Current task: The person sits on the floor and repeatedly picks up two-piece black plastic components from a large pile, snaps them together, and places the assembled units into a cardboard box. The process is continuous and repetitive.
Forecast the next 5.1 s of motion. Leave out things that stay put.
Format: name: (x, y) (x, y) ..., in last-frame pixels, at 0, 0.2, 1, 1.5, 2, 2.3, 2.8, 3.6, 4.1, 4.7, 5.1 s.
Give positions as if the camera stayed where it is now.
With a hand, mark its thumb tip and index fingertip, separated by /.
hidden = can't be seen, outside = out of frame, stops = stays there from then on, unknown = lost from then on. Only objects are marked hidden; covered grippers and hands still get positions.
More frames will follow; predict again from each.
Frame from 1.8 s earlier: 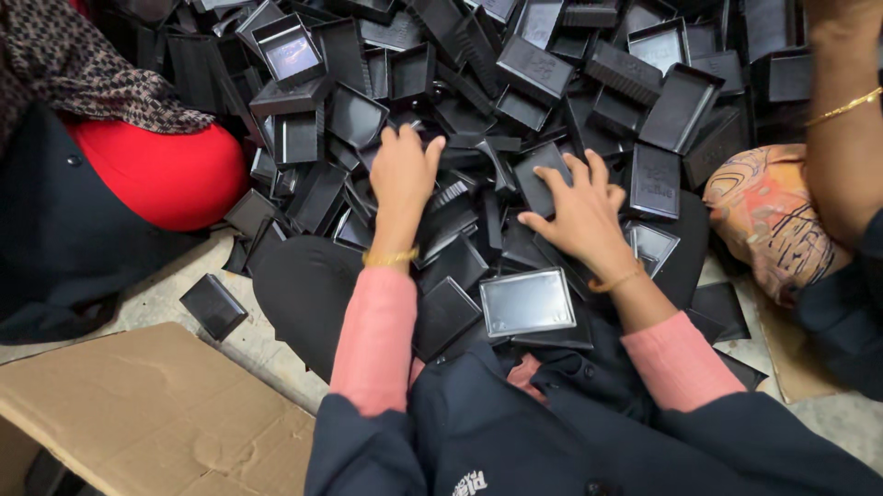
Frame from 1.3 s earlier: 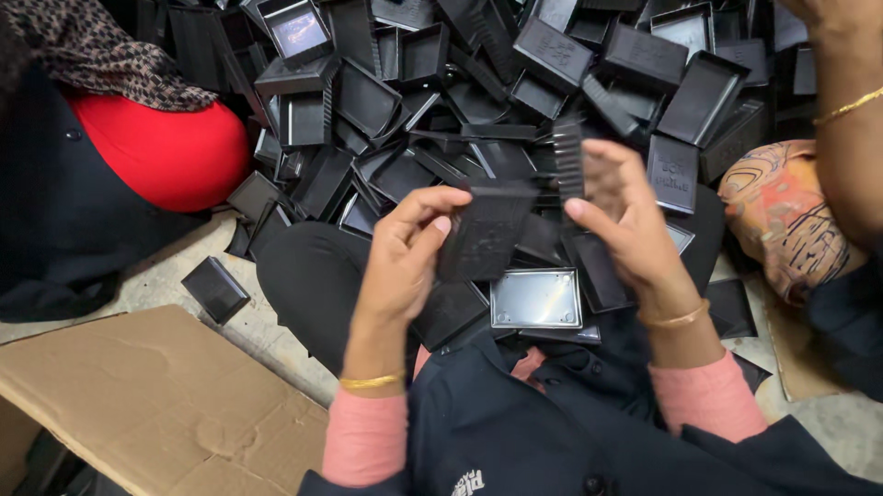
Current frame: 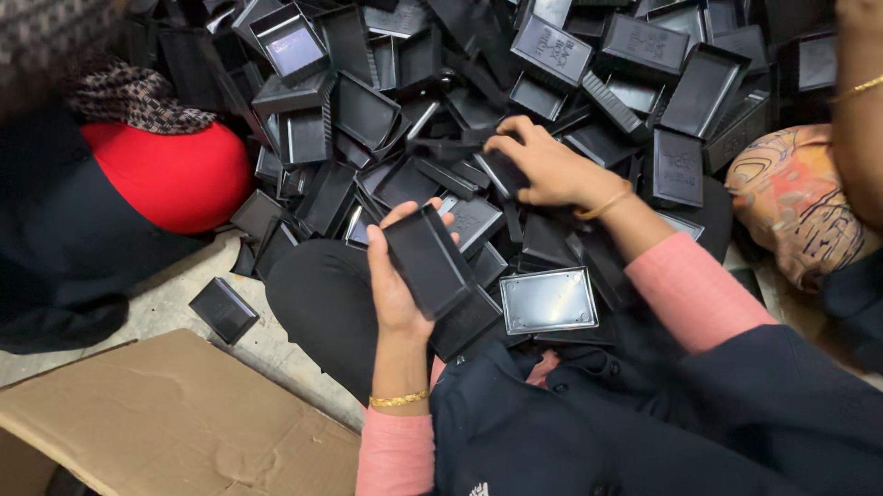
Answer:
black plastic box base: (428, 262) (454, 255) (472, 264) hidden hidden hidden hidden hidden hidden hidden hidden
black ribbed plastic lid: (504, 168) (544, 163) (468, 276) hidden hidden hidden hidden hidden hidden hidden hidden
black ribbed plastic lid: (469, 220) (469, 220) (469, 220) (469, 220) (448, 239) (476, 252) (507, 249) (487, 254) (424, 214) (493, 281) (460, 258)
black plastic box base: hidden hidden (548, 241) (548, 241) (544, 254) (576, 220) (535, 246) (489, 246) (509, 206) (496, 277) (460, 251)
left hand: (368, 228)/(413, 208) (400, 225)/(442, 204) (443, 234)/(424, 256) (268, 316)/(313, 272) (447, 243)/(447, 203) (422, 223)/(463, 202) (477, 228)/(511, 201) (439, 211)/(430, 217) (391, 205)/(410, 168) (423, 211)/(451, 226) (378, 212)/(406, 228)
right hand: (522, 198)/(486, 144) (542, 209)/(529, 162) (505, 302)/(506, 271) (554, 214)/(552, 177) (532, 291)/(532, 224) (549, 263)/(579, 182) (527, 262)/(539, 185) (491, 292)/(492, 235) (517, 268)/(527, 204) (536, 300)/(488, 268) (488, 292)/(496, 253)

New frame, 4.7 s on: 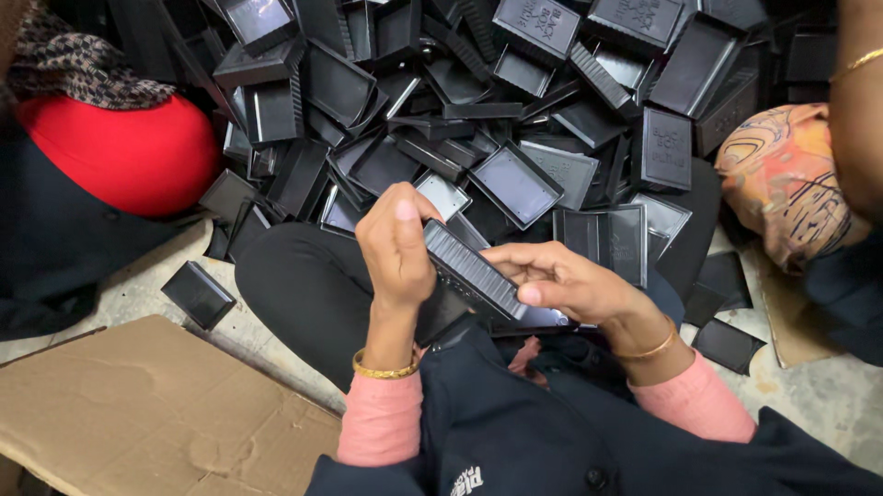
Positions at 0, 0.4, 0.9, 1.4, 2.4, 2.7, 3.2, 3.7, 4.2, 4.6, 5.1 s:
black ribbed plastic lid: (472, 271) (437, 246) (206, 474) hidden hidden hidden hidden hidden hidden hidden hidden
black plastic box base: (476, 266) (439, 238) (206, 475) hidden hidden hidden hidden hidden hidden hidden hidden
black plastic box base: hidden hidden hidden (403, 205) (377, 240) (443, 214) (472, 236) (460, 247) hidden hidden hidden
black ribbed plastic lid: hidden hidden hidden hidden (524, 102) (472, 208) (484, 232) (461, 233) hidden hidden hidden
black plastic box base: hidden hidden hidden hidden (411, 133) (411, 133) (411, 133) (411, 133) (419, 117) (447, 173) (454, 216)
black ribbed plastic lid: hidden hidden hidden hidden hidden hidden hidden hidden hidden (581, 139) (472, 211)
left hand: (397, 197)/(430, 211) (351, 196)/(383, 213) (403, 167)/(388, 118) (410, 209)/(398, 197) (349, 227)/(335, 194) (382, 176)/(433, 148) (427, 185)/(473, 165) (396, 184)/(391, 208) (471, 135)/(446, 134) (423, 182)/(387, 122) (416, 177)/(443, 142)
right hand: (518, 289)/(470, 255) (469, 279)/(477, 239) (532, 206)/(541, 149) (578, 157)/(594, 133) (521, 140)/(533, 57) (469, 273)/(491, 175) (483, 282)/(484, 201) (479, 263)/(478, 224) (498, 175)/(500, 131) (562, 178)/(594, 130) (480, 264)/(485, 178)

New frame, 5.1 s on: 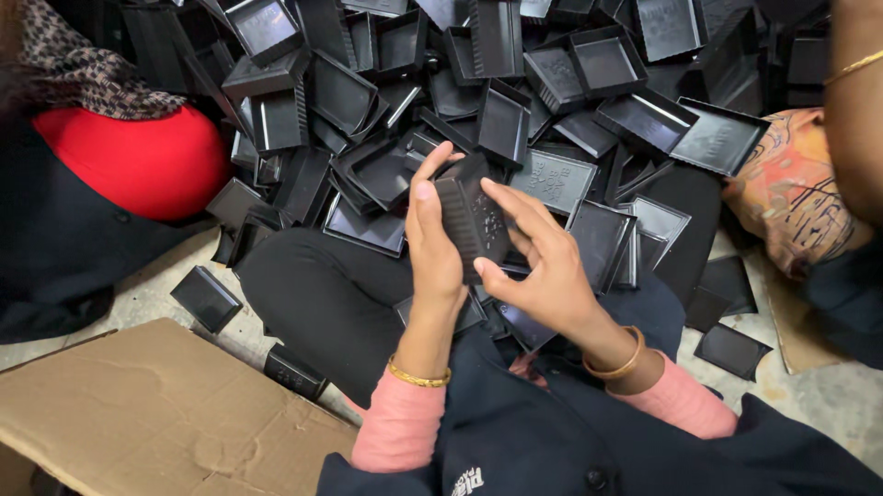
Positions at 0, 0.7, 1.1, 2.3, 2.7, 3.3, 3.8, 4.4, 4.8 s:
black plastic box base: (455, 223) (467, 238) hidden hidden hidden hidden hidden hidden hidden
black plastic box base: hidden hidden hidden hidden (453, 171) (456, 170) (457, 168) (457, 177) (456, 255)
black ribbed plastic lid: hidden hidden hidden (543, 160) (517, 188) (519, 186) (521, 186) (520, 188) (546, 207)
left hand: (417, 185)/(444, 150) (446, 203)/(413, 218) (204, 272)/(191, 288) (457, 205)/(447, 159) (467, 205)/(441, 148) (469, 204)/(445, 149) (470, 202)/(445, 147) (451, 202)/(443, 171) (387, 203)/(401, 219)
right hand: (481, 270)/(485, 186) (492, 254)/(485, 226) (565, 118)/(571, 66) (548, 163)/(560, 134) (497, 219)/(534, 156) (503, 217)/(534, 154) (504, 216)/(534, 154) (505, 218)/(535, 157) (543, 260)/(578, 164)

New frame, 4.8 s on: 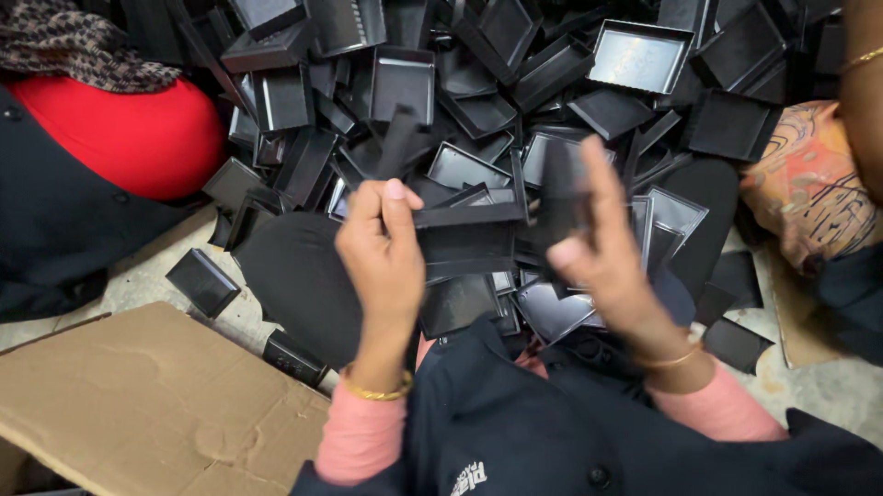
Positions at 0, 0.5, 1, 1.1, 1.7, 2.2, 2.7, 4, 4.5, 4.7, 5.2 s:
black plastic box base: (465, 241) (484, 240) (455, 244) (459, 248) (477, 265) hidden hidden hidden hidden hidden hidden
black ribbed plastic lid: (559, 193) (500, 228) (498, 222) (495, 226) (479, 249) hidden hidden hidden hidden hidden hidden
black ribbed plastic lid: (549, 158) (549, 158) (549, 158) (549, 158) (549, 158) (553, 163) (546, 199) (483, 238) hidden hidden hidden
black plastic box base: hidden (457, 210) (457, 210) (457, 210) (457, 210) (457, 210) (465, 221) (472, 257) hidden hidden hidden
black ribbed plastic lid: (403, 85) (403, 85) (403, 85) (403, 85) (403, 85) (403, 85) (403, 85) (403, 85) (403, 85) (423, 100) (446, 205)
black plastic box base: hidden hidden hidden hidden hidden hidden hidden (559, 214) (545, 212) (560, 214) (488, 236)
left hand: (395, 185)/(408, 202) (477, 226)/(490, 222) (402, 217)/(434, 175) (407, 212)/(442, 169) (462, 238)/(423, 246) (321, 282)/(288, 275) (427, 208)/(424, 169) (446, 224)/(427, 232) (369, 185)/(339, 143) (416, 98)/(383, 47) (435, 205)/(441, 166)
right hand: (554, 248)/(593, 149) (508, 278)/(516, 198) (494, 277)/(522, 204) (499, 272)/(514, 195) (506, 281)/(501, 249) (541, 195)/(544, 148) (537, 251)/(545, 177) (488, 272)/(488, 239) (551, 206)/(550, 172) (578, 196)/(572, 174) (496, 286)/(498, 209)

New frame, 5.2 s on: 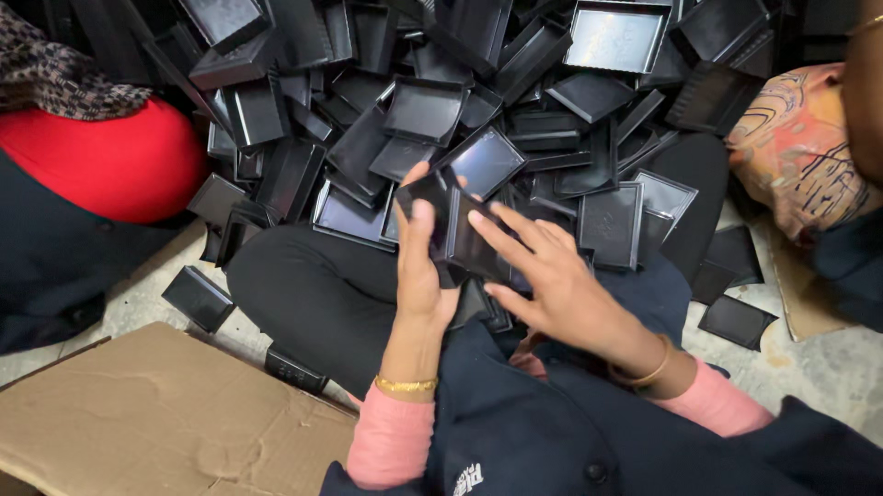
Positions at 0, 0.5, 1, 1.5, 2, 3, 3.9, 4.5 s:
black ribbed plastic lid: (429, 209) (465, 253) (455, 255) hidden hidden hidden hidden hidden
black plastic box base: (476, 237) (477, 248) (455, 242) hidden hidden hidden hidden hidden
black plastic box base: (483, 163) (483, 163) (483, 163) (473, 175) (559, 170) (499, 234) (243, 432) hidden
black ribbed plastic lid: hidden hidden hidden hidden (427, 145) (467, 240) (243, 424) hidden
black ribbed plastic lid: hidden hidden hidden hidden hidden (442, 108) (442, 108) (412, 123)
left hand: (420, 208)/(424, 167) (411, 212)/(451, 189) (390, 223)/(396, 229) (301, 127)/(283, 99) (426, 169)/(397, 92) (420, 209)/(458, 160) (245, 341)/(260, 306) (436, 162)/(431, 148)
right hand: (488, 287)/(483, 209) (493, 302)/(486, 232) (481, 277)/(490, 247) (512, 193)/(485, 167) (591, 185)/(602, 147) (491, 289)/(513, 204) (531, 196)/(527, 152) (630, 126)/(619, 86)

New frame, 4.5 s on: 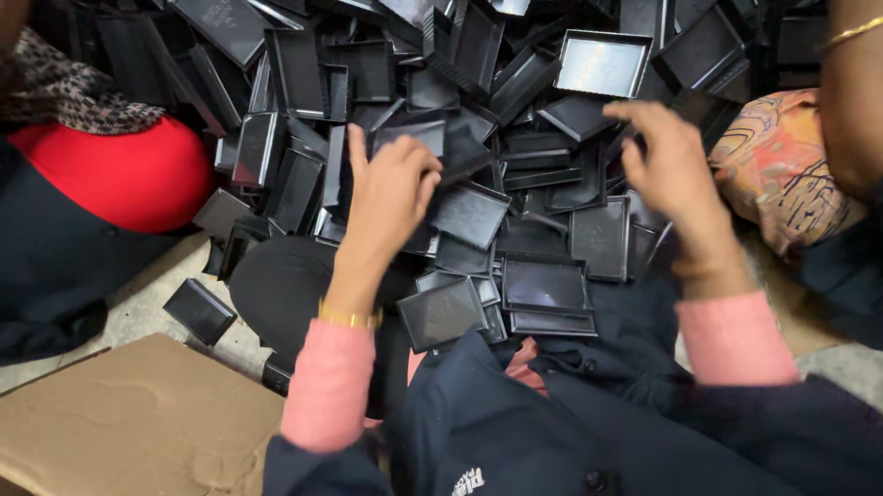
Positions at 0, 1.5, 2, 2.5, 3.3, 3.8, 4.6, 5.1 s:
black ribbed plastic lid: (411, 142) (501, 295) (332, 270) hidden hidden hidden hidden hidden
black plastic box base: (582, 114) (506, 290) (337, 271) hidden hidden hidden hidden hidden
black ribbed plastic lid: (469, 214) (469, 214) (469, 214) (472, 217) (471, 271) (468, 284) hidden hidden
black plastic box base: hidden hidden hidden hidden (490, 262) (468, 271) hidden hidden
black plastic box base: hidden hidden hidden hidden (547, 200) (547, 200) (524, 207) (563, 183)
left hand: (434, 179)/(429, 166) (443, 238)/(455, 236) (336, 287)/(336, 265) (481, 258)/(476, 245) (433, 246)/(458, 206) (409, 239)/(410, 261) (467, 36)/(446, 14) (455, 191)/(443, 184)
right hand: (619, 147)/(607, 110) (491, 290)/(481, 265) (541, 225)/(533, 183) (533, 180)/(567, 169) (492, 315)/(500, 248) (495, 310)/(502, 275) (514, 252)/(534, 194) (557, 225)/(584, 169)

